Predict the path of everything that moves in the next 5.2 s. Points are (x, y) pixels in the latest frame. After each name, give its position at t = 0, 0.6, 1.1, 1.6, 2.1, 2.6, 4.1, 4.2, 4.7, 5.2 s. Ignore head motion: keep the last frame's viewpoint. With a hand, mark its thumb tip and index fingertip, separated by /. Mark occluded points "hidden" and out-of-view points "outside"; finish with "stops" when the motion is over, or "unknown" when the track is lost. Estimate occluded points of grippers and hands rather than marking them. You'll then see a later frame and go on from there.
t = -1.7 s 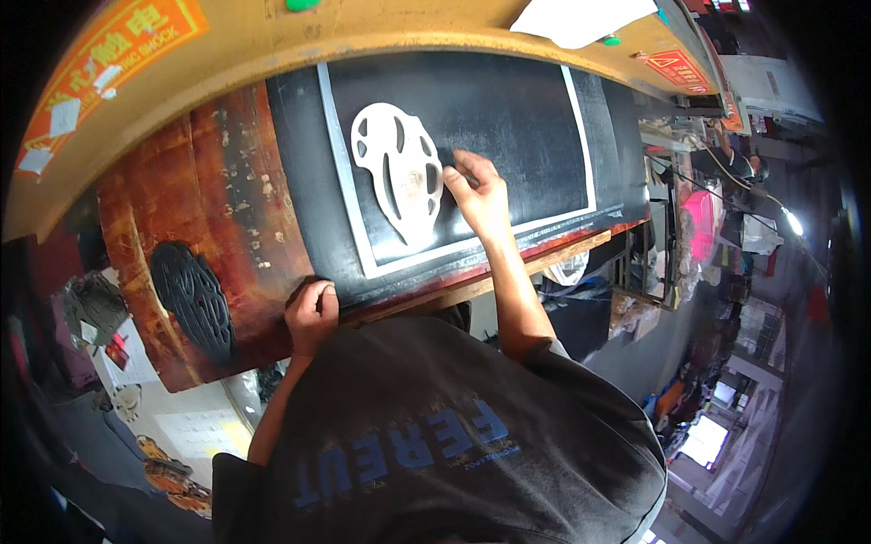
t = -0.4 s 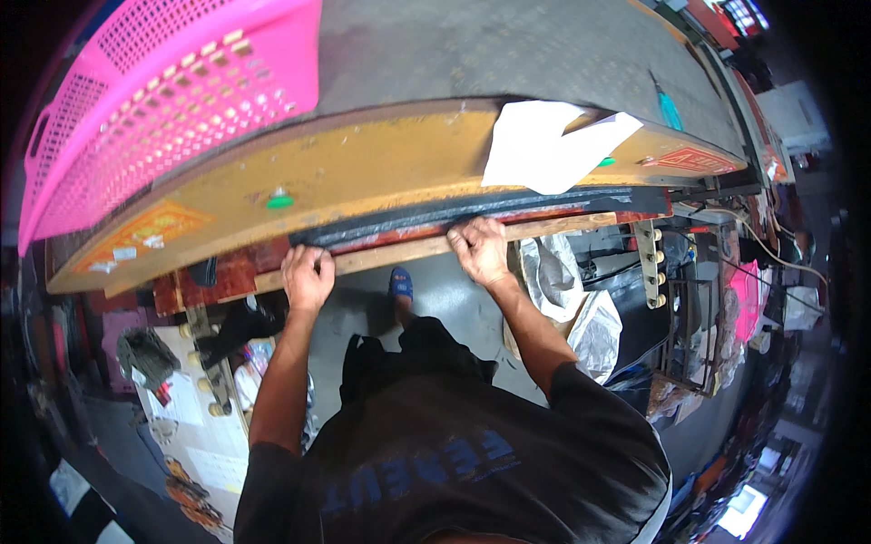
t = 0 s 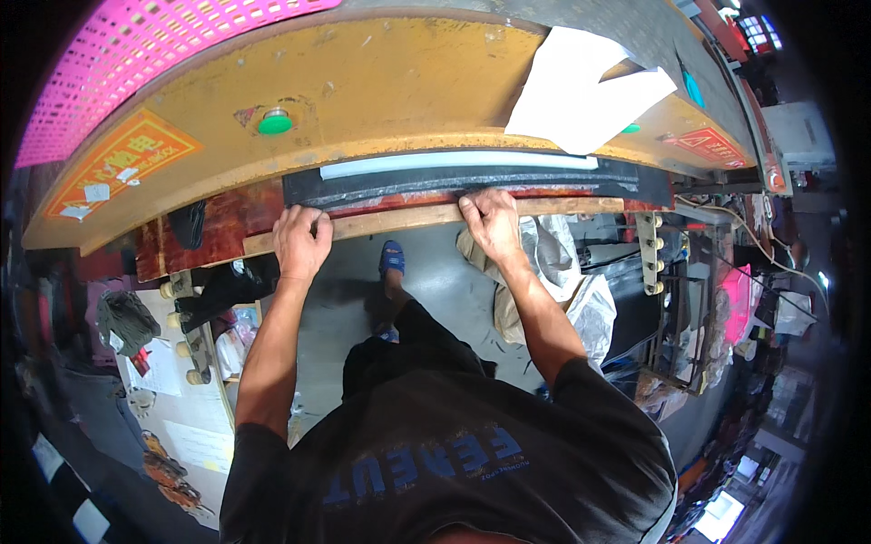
white sole-shaped cutting die: hidden (378, 189) (437, 260) (460, 249) (453, 170) hidden (529, 233) (527, 231) (516, 170) (518, 167)
red-brown sliding cutting board with black mat: (395, 193) (399, 258) (392, 297) (412, 284) (458, 213) (446, 178) (457, 271) (457, 271) (457, 218) (476, 184)
left hand: (323, 217)/(319, 221) (378, 290)/(376, 284) (469, 350)/(439, 308) (367, 342)/(367, 337) (391, 276)/(389, 270) (397, 200)/(387, 208) (445, 300)/(433, 312) (445, 299)/(434, 311) (439, 241)/(425, 253) (458, 207)/(449, 208)
right hand: (465, 204)/(467, 205) (363, 254)/(371, 204) (448, 285)/(440, 244) (452, 303)/(460, 268) (512, 193)/(537, 172) (521, 187)/(522, 175) (525, 260)/(525, 221) (516, 266)/(527, 227) (499, 219)/(513, 185) (592, 166)/(606, 147)

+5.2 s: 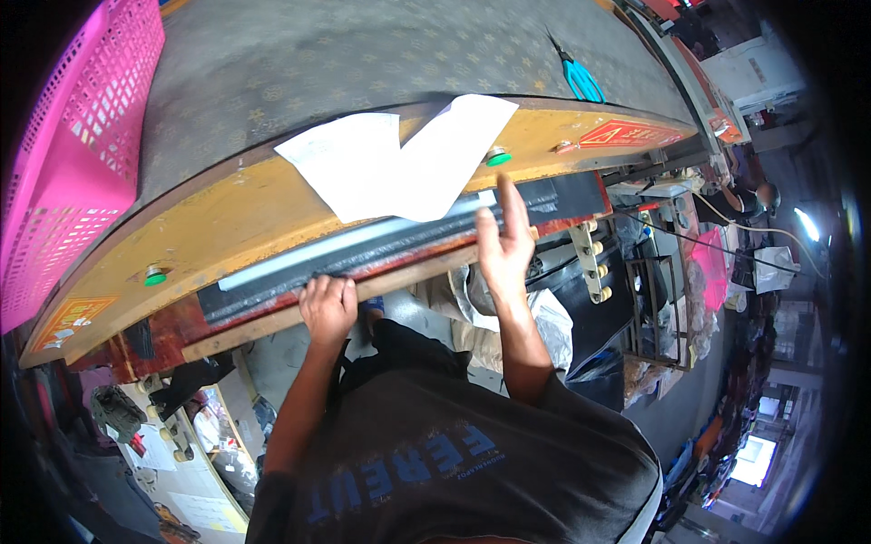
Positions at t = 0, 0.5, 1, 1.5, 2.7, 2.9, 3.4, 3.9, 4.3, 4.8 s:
white sole-shaped cutting die: (400, 233) (400, 230) (400, 227) (413, 276) hidden hidden hidden (392, 249) (453, 278) (472, 260)
red-brown sliding cutting board with black mat: (365, 258) (365, 259) (375, 289) (374, 327) (379, 248) (381, 247) (375, 252) (386, 305) (382, 327) (396, 318)
left hand: (352, 285)/(346, 287) (352, 281)/(344, 287) (376, 331)/(365, 340) (397, 366)/(385, 379) (361, 270)/(355, 273) (358, 267)/(354, 269) (361, 278)/(358, 280) (404, 326)/(394, 337) (420, 357)/(408, 370) (416, 358)/(405, 367)
right hand: (471, 217)/(488, 187) (463, 221)/(462, 205) (396, 262)/(412, 224) (408, 321)/(415, 289) (455, 212)/(463, 187) (421, 248)/(423, 242) (427, 258)/(430, 257) (384, 301)/(392, 252) (458, 293)/(450, 258) (461, 307)/(471, 271)

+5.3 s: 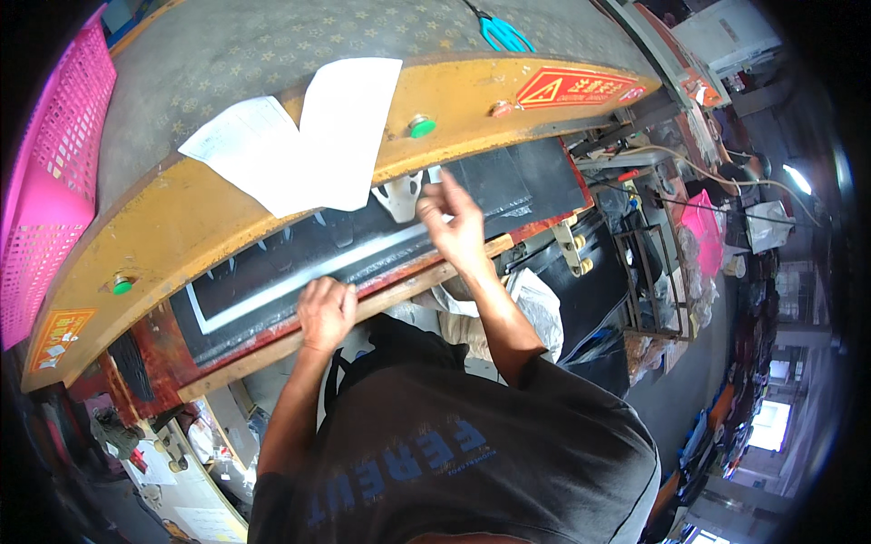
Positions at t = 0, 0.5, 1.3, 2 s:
white sole-shaped cutting die: (399, 193) (403, 202) (410, 217) (546, 256)
red-brown sliding cutting board with black mat: (354, 256) (359, 250) (374, 284) (384, 323)
left hand: (353, 287)/(344, 293) (333, 265)/(327, 272) (388, 305)/(379, 313) (432, 345)/(422, 352)
right hand: (421, 204)/(437, 173) (391, 246)/(391, 232) (422, 258)/(441, 219) (545, 289)/(552, 249)

